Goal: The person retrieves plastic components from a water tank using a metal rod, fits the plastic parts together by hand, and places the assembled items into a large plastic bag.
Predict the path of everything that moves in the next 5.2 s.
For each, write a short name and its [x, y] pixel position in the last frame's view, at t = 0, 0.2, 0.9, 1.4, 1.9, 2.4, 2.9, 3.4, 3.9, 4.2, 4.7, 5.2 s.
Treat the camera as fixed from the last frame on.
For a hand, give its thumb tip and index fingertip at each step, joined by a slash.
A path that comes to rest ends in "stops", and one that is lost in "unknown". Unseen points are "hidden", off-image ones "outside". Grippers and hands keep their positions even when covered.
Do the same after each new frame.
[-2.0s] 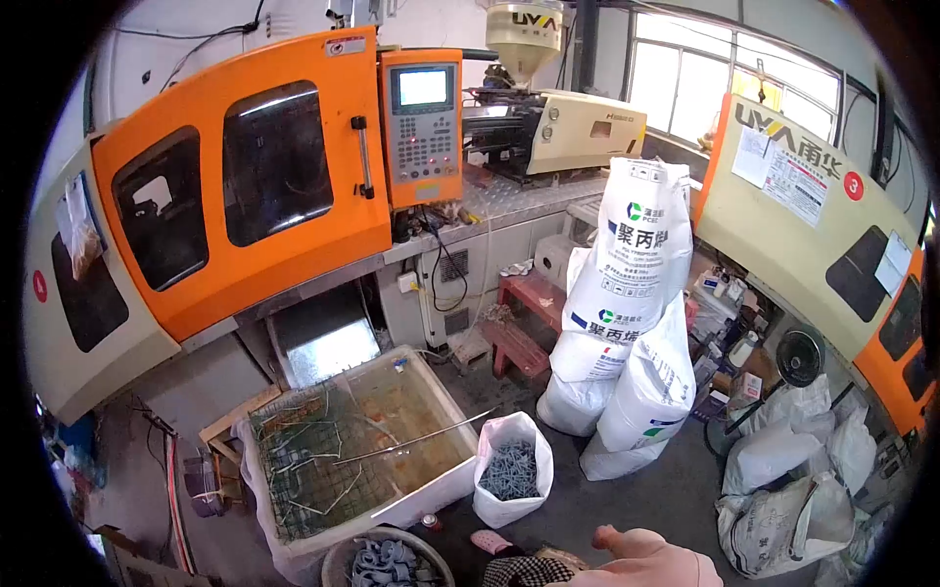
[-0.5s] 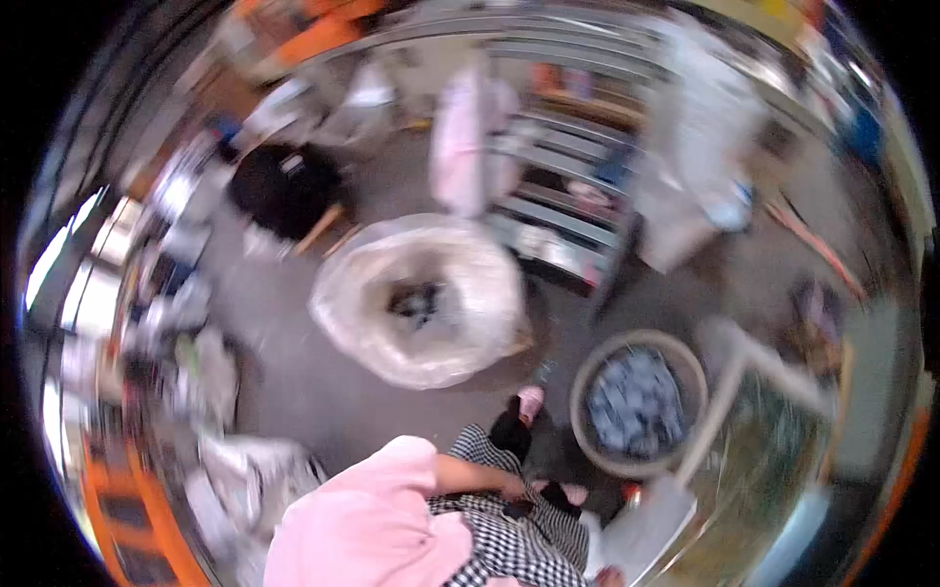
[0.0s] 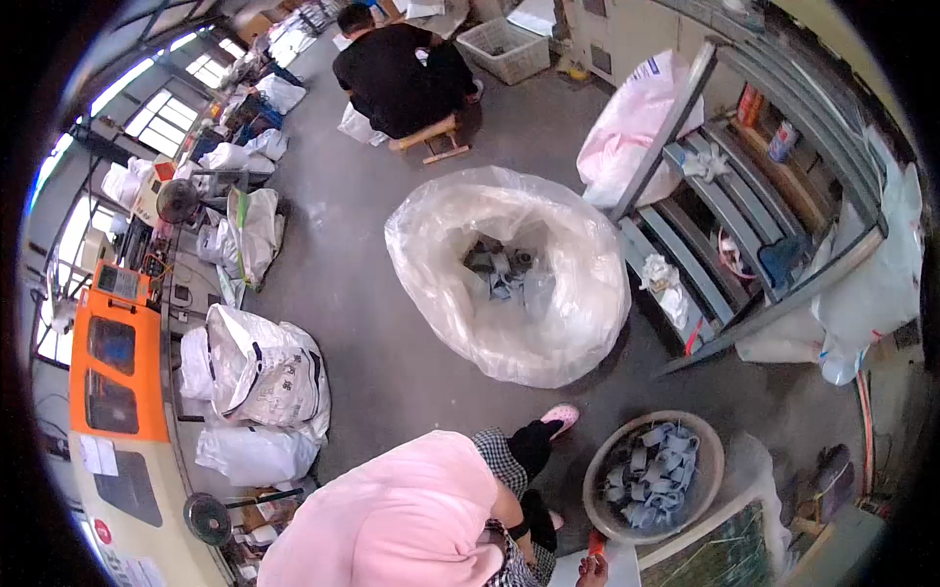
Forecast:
grey plastic jug top with handle: hidden hidden [669, 485] [667, 486] [634, 513] [624, 516] [637, 512] [654, 498] [672, 484] [671, 483] [666, 480] [664, 506]
grey plastic jug top with handle: hidden hidden hidden hidden hidden hidden hidden hidden [637, 459] [635, 477] [652, 530] [652, 527]
left hand: [528, 534]/[531, 533] [514, 558]/[516, 559] [550, 517]/[549, 509] [630, 473]/[637, 464] [632, 495]/[651, 498] [638, 504]/[634, 496] [646, 500]/[644, 496] [654, 481]/[656, 474] [668, 466]/[652, 477] [666, 471]/[651, 479] [651, 491]/[647, 485] [641, 507]/[640, 505]
right hand: [589, 554]/[589, 551] [573, 563]/[575, 561] [632, 485]/[653, 486] [655, 501]/[672, 495] [623, 529]/[643, 520] [628, 535]/[639, 521] [634, 518]/[649, 511] [656, 527]/[669, 527] [612, 473]/[622, 470] [631, 485]/[640, 485] [663, 547]/[662, 538] [664, 544]/[663, 532]

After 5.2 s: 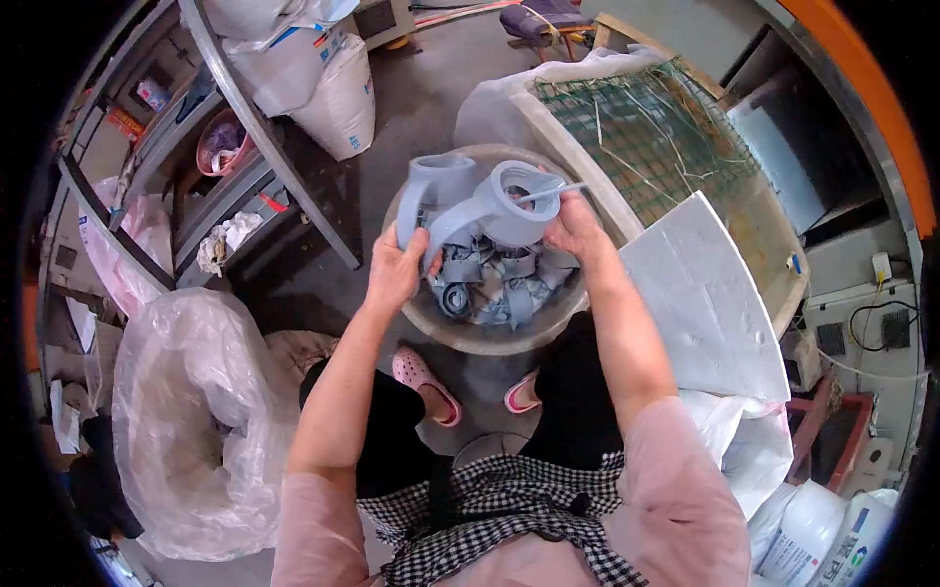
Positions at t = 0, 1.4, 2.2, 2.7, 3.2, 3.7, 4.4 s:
grey plastic jug top with handle: [436, 181] [435, 187] [364, 222] [339, 216] [376, 204] [387, 194] [378, 199]
grey plastic jug top with handle: [514, 205] [498, 241] [416, 181] [380, 175] [443, 184] [458, 196] [450, 194]
grey plastic jug top with handle: hidden hidden [464, 266] [457, 252] [503, 223] [501, 252] [501, 245]
left hand: [428, 228]/[434, 234] [461, 260]/[447, 242] [359, 207]/[381, 229] [345, 202]/[363, 213] [414, 239]/[415, 229] [439, 279]/[424, 261] [428, 279]/[415, 262]
right hand: [550, 170]/[522, 181] [513, 229]/[511, 215] [484, 278]/[486, 254] [473, 262]/[465, 233] [531, 204]/[513, 194] [516, 239]/[498, 217] [530, 232]/[509, 223]

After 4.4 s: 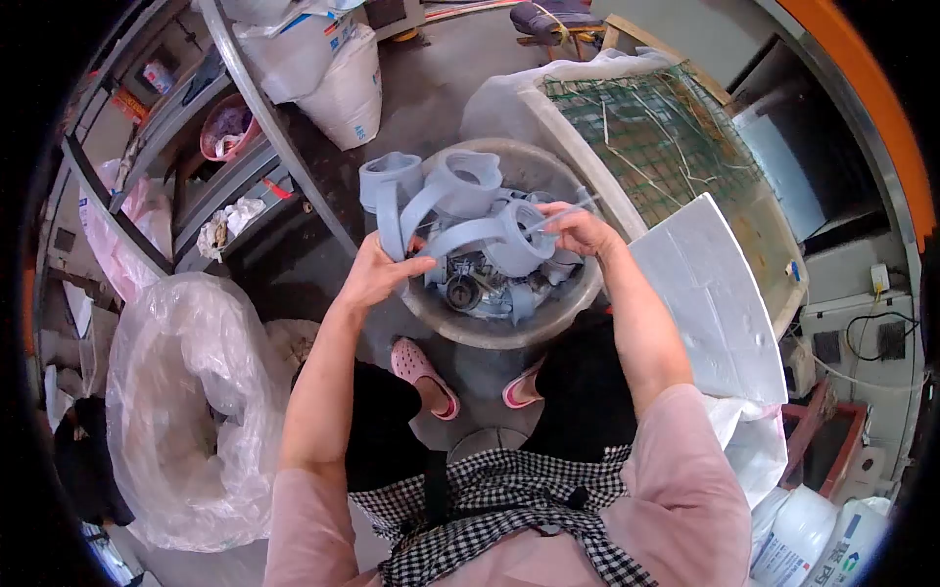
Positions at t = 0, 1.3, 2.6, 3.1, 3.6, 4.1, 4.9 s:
grey plastic jug top with handle: [389, 186] [395, 178] [356, 180] [303, 246] [336, 311] [173, 401] hidden
grey plastic jug top with handle: [461, 185] [454, 162] [420, 163] [364, 180] [375, 261] [174, 339] hidden
grey plastic jug top with handle: [511, 238] [496, 200] [476, 198] [442, 230] [418, 300] [217, 318] hidden
left hand: [437, 269]/[424, 251] [469, 247]/[445, 219] [429, 233]/[406, 211] [414, 257]/[407, 248] [432, 315]/[416, 306] [174, 376]/[210, 380] [292, 254]/[286, 248]
right hand: [539, 226]/[518, 216] [497, 185]/[509, 201] [528, 176]/[515, 196] [505, 197]/[477, 200] [454, 286]/[444, 275] [454, 246]/[437, 240] [504, 271]/[519, 272]

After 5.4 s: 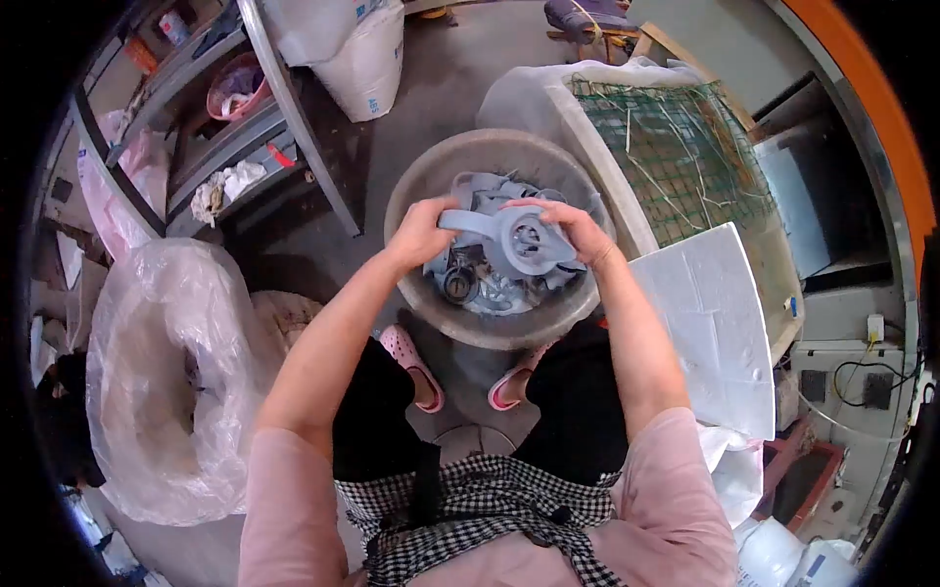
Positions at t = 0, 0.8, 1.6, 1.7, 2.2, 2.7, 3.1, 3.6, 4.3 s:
grey plastic jug top with handle: [521, 239] [506, 211] [480, 216] [484, 208] [458, 171] [490, 166] [488, 173] [474, 185] [413, 175]
grey plastic jug top with handle: hidden hidden [563, 254] [557, 241] [553, 227] [549, 217] [534, 229] [532, 211] [472, 154]
grey plastic jug top with handle: hidden hidden hidden hidden hidden hidden hidden [562, 269] [557, 240]
left hand: [466, 230]/[467, 193] [468, 204]/[448, 219] [453, 215]/[437, 213] [456, 215]/[439, 214] [462, 182]/[459, 199] [456, 201]/[457, 189] [468, 208]/[465, 208] [476, 216]/[469, 224] [432, 173]/[433, 190]
right hand: [548, 217]/[508, 209] [528, 208]/[519, 183] [557, 235]/[564, 206] [569, 252]/[576, 230] [556, 224]/[557, 215] [568, 182]/[544, 187] [540, 222]/[531, 209] [560, 203]/[551, 171] [564, 224]/[569, 223]

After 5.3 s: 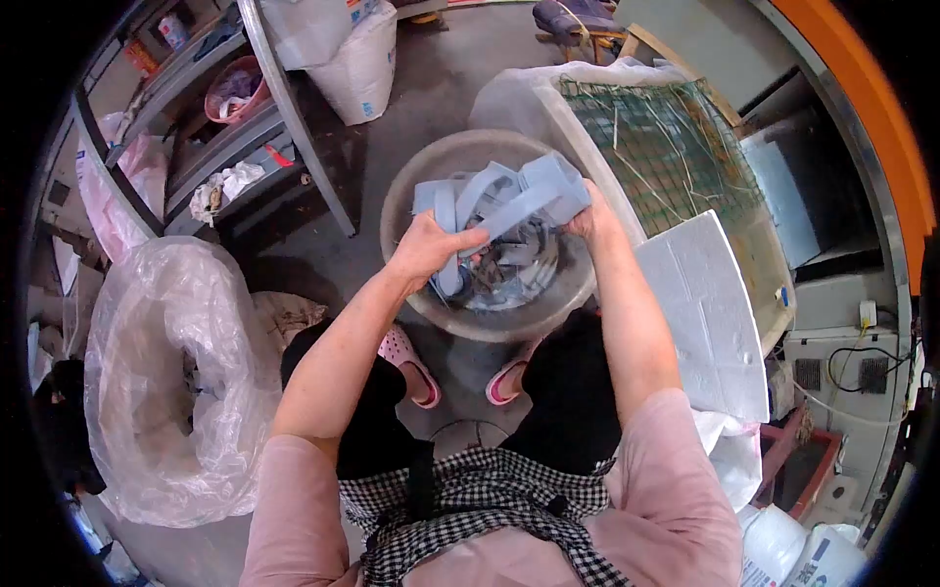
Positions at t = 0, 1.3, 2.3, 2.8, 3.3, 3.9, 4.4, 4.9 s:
grey plastic jug top with handle: [546, 192] [530, 138] [408, 133] [424, 134] [488, 166] [509, 127] [656, 102] [871, 132]
long metal rod: hidden hidden hidden hidden [746, 258] [713, 292] [848, 330] hidden
left hand: [486, 232]/[483, 227] [169, 322]/[156, 318] [382, 148]/[389, 182] [411, 153]/[409, 184] [493, 184]/[485, 182] [494, 142]/[480, 147] unknown
right hand: [561, 171]/[543, 172] [562, 143]/[542, 137] [514, 214]/[530, 199] [531, 185]/[524, 179] [550, 195]/[538, 155] [746, 385]/[749, 380] unknown

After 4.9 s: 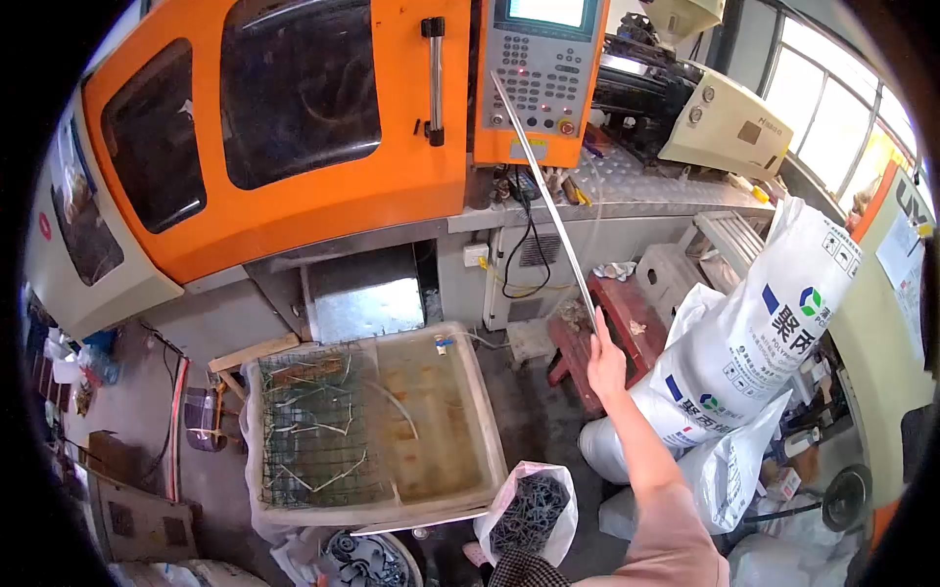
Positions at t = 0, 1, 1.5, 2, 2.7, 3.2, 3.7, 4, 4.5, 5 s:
grey plastic jug top with handle: [298, 559] [285, 566] outside outside outside outside outside outside [474, 586] [430, 447]
long metal rod: [546, 198] [517, 301] [464, 455] [466, 468] [488, 450] [410, 424] [407, 448] [411, 465] stops
left hand: [315, 577]/[315, 583] [309, 583]/outside outside outside outside outside outside [534, 577]/[541, 581] [513, 565]/[519, 568] [458, 428]/[461, 432]
right hand: [594, 332]/[600, 302] [586, 420]/[586, 396] [544, 486]/[533, 471] [553, 504]/[539, 489] [578, 452]/[559, 444] [507, 430]/[504, 423] [478, 436]/[470, 431] [488, 464]/[475, 460] [437, 409]/[422, 395] [354, 343]/[345, 332]

